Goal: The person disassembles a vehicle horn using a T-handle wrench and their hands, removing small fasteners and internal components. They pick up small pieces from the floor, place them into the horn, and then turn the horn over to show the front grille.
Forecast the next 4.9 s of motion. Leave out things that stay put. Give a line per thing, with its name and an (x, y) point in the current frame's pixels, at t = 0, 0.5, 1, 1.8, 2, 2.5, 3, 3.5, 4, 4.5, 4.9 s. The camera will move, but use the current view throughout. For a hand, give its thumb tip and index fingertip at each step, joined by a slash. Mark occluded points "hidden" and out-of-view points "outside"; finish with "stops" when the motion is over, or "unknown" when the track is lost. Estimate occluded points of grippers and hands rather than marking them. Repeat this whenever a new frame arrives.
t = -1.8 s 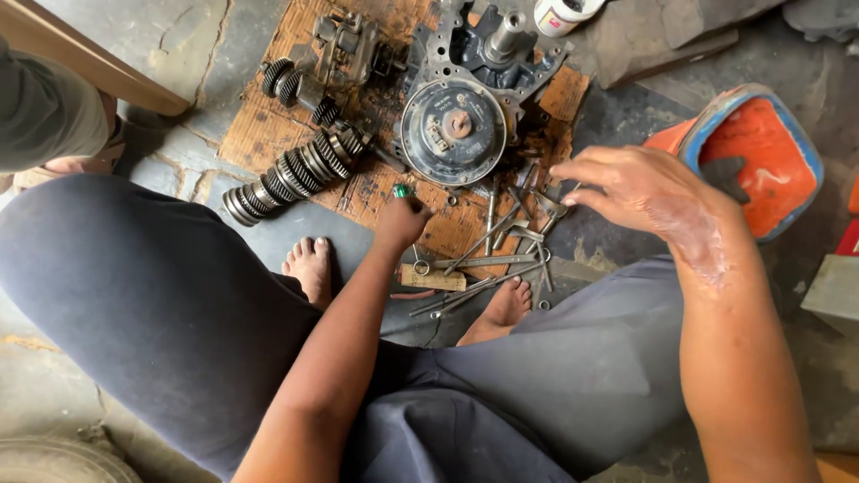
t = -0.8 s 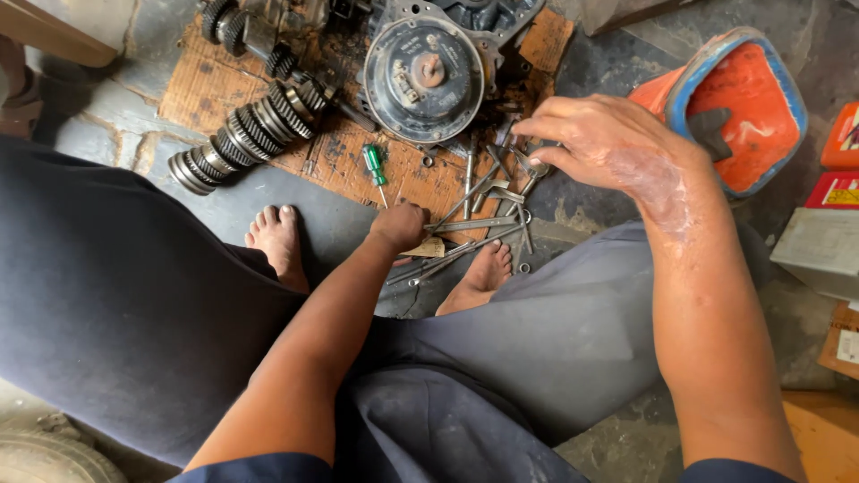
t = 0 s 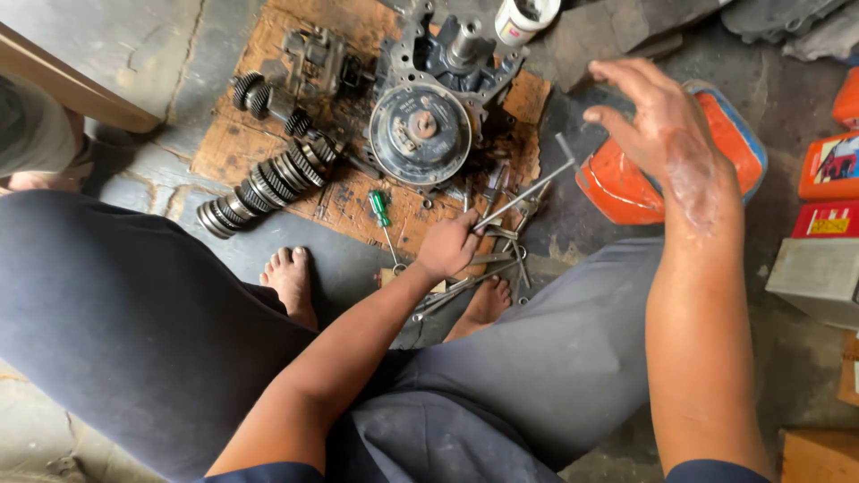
T-handle socket wrench: (523, 196) (419, 122) (412, 14) (405, 32) (381, 40) (293, 61) (269, 74) (275, 71) (283, 79) (279, 81) (245, 63)
left hand: (473, 233)/(471, 229) (423, 172)/(423, 165) (408, 156)/(396, 141) (375, 140)/(385, 162) (390, 149)/(405, 169) (382, 146)/(398, 165) (385, 146)/(397, 167) (387, 148)/(399, 167) (389, 148)/(403, 164) (432, 177)/(360, 119) (432, 161)/(377, 86)
right hand: (577, 128)/(580, 84) (479, 98)/(454, 41) (417, 82)/(396, 36) (431, 69)/(410, 28) (433, 64)/(409, 29) (411, 60)/(362, 37) (396, 65)/(339, 58) (383, 67)/(360, 40) (393, 68)/(371, 62) (396, 59)/(356, 37) (357, 83)/(341, 51)

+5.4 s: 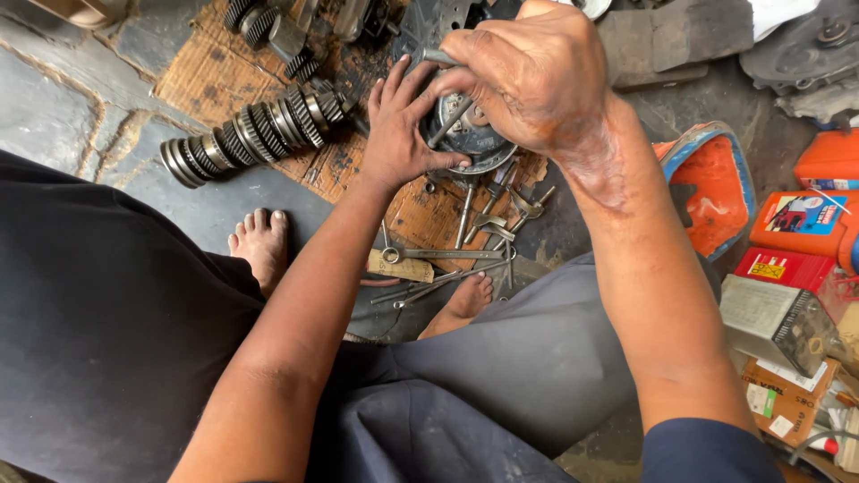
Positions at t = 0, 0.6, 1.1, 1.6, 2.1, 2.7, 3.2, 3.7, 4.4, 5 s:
T-handle socket wrench: (452, 117) (512, 129) (490, 121) (544, 113) (548, 78) (533, 84) (547, 102) (566, 124) (546, 124) (555, 118)
left hand: (473, 169)/(450, 75) (488, 108)/(498, 51) (530, 109)/(531, 79) (528, 121)/(540, 109) (529, 114)/(539, 98) (531, 110)/(528, 104) (526, 112)/(532, 96) (502, 120)/(503, 107) (541, 43)/(525, 12) (571, 95)/(576, 72)
right hand: (433, 99)/(454, 61) (531, 85)/(504, 67) (459, 157)/(499, 117) (483, 204)/(549, 160) (589, 109)/(539, 62) (549, 88)/(546, 21) (600, 93)/(555, 97) (593, 107)/(565, 94) (567, 122)/(544, 113) (522, 172)/(519, 113)

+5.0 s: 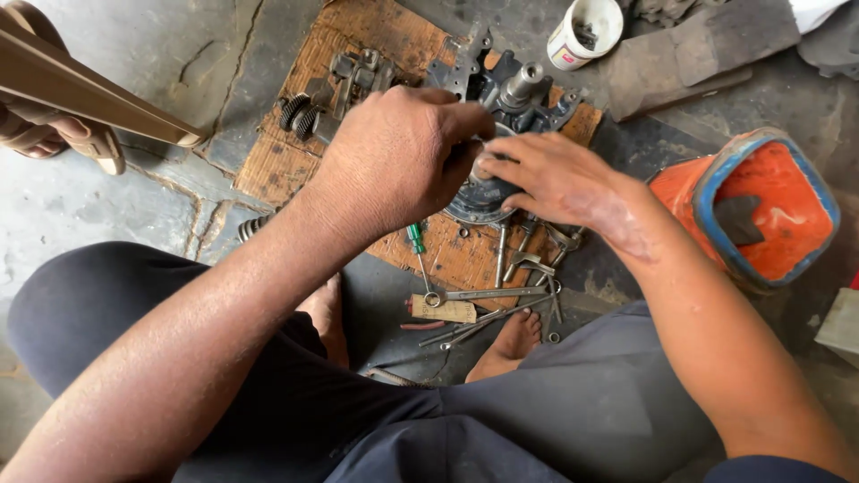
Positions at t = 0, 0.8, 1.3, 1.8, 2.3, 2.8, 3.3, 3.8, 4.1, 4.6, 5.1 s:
T-handle socket wrench: (479, 163) (469, 156) (473, 174) (476, 177) (475, 171) (467, 183) (447, 126) (440, 127) (440, 125) (445, 118) (433, 120)
left hand: (471, 146)/(475, 127) (444, 175)/(490, 146) (456, 168)/(479, 134) (450, 171)/(480, 133) (453, 150)/(466, 127) (448, 171)/(474, 145) (461, 125)/(425, 115) (454, 91)/(450, 102) (440, 91)/(440, 111) (442, 111)/(462, 94) (445, 113)/(447, 108)
right hand: (501, 206)/(481, 159) (505, 194)/(483, 162) (489, 177)/(489, 161) (507, 209)/(468, 154) (488, 210)/(480, 152) (476, 210)/(485, 149) (468, 210)/(484, 144) (472, 202)/(472, 139) (472, 201)/(476, 139) (477, 205)/(472, 140) (478, 206)/(469, 142)

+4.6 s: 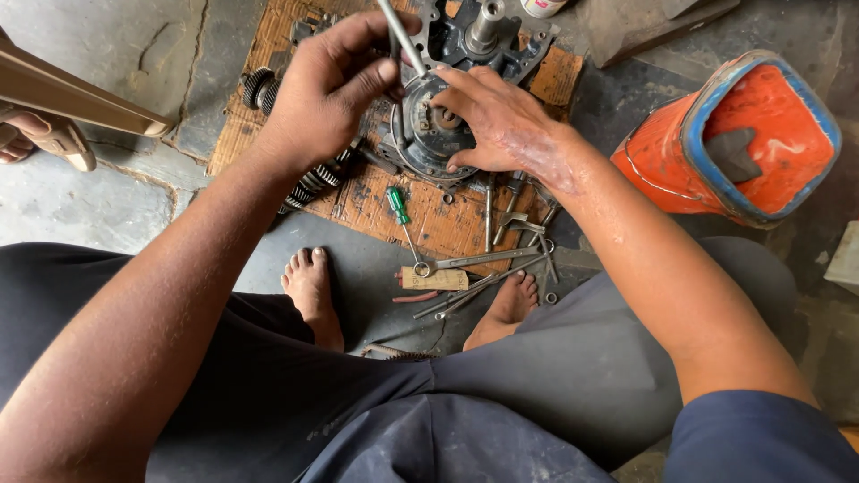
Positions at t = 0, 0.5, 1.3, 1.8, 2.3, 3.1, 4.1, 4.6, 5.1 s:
T-handle socket wrench: (397, 67) (387, 73) (391, 78) (384, 74) (386, 75) (387, 79) (391, 85) (429, 59) (467, 34)
left hand: (392, 58)/(415, 38) (399, 64)/(401, 59) (411, 80)/(411, 72) (392, 58)/(393, 57) (392, 57)/(393, 64) (394, 66)/(399, 65) (401, 79)/(393, 76) unknown
right hand: (456, 172)/(444, 100) (456, 174)/(442, 103) (456, 171)/(441, 102) (457, 170)/(440, 101) (456, 171)/(442, 99) (457, 171)/(441, 100) (457, 168)/(442, 98) (450, 170)/(434, 95) (459, 70)/(447, 82)

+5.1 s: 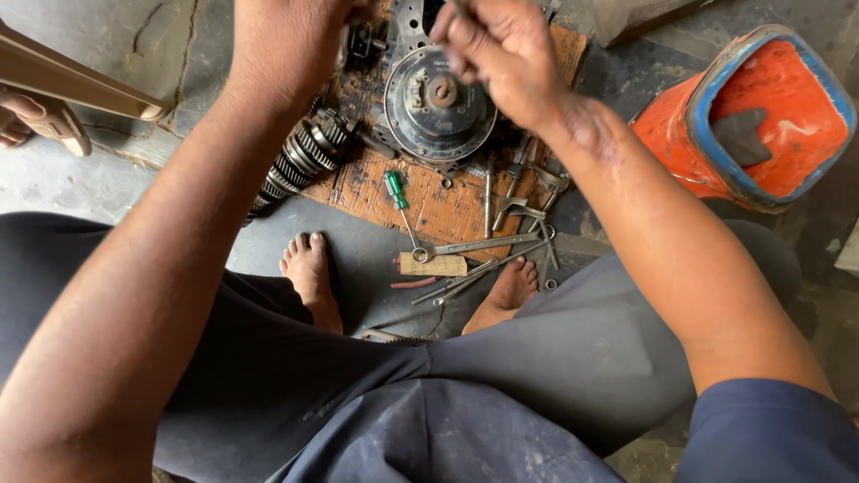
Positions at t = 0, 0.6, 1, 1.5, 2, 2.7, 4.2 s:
T-handle socket wrench: (456, 8) (458, 19) (441, 4) (427, 3) (426, 8) (397, 20) (429, 111)
small metal bolt: hidden (392, 109) (397, 107) (395, 107) (397, 119) (428, 147) hidden
left hand: outside/(361, 7) (397, 117)/(392, 102) (396, 109)/(392, 105) (398, 115)/(388, 102) (399, 123)/(394, 118) (424, 138)/(392, 95) (439, 167)/(440, 160)
right hand: (448, 46)/(437, 59) (444, 52)/(452, 35) (447, 54)/(459, 39) (446, 53)/(456, 38) (443, 54)/(455, 37) (452, 48)/(454, 23) (482, 124)/(474, 109)

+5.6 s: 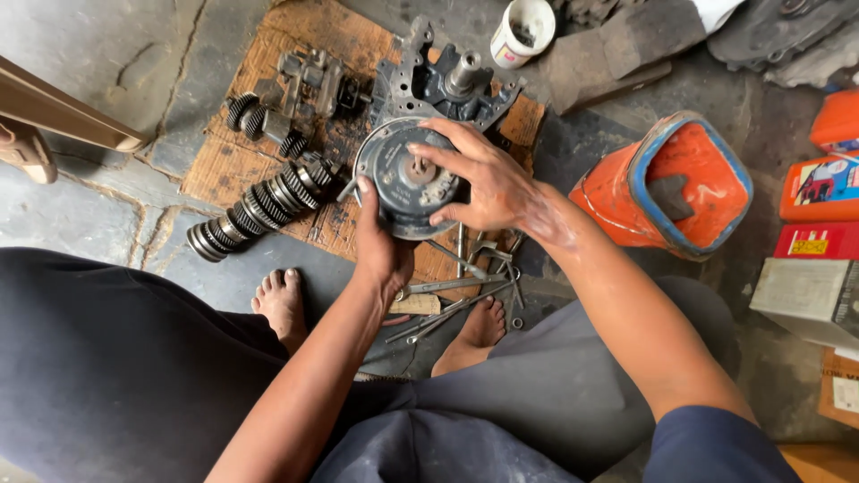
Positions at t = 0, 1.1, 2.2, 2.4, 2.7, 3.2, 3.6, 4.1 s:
T-handle socket wrench: (349, 190) (427, 269) (416, 258) (413, 256) (411, 258) stops
left hand: (356, 179)/(403, 169) (345, 180)/(398, 168) (334, 184)/(382, 176) (334, 185)/(379, 177) stops
right hand: (437, 225)/(412, 147) (464, 222)/(465, 197) (447, 209)/(452, 189) (453, 207)/(451, 191) stops

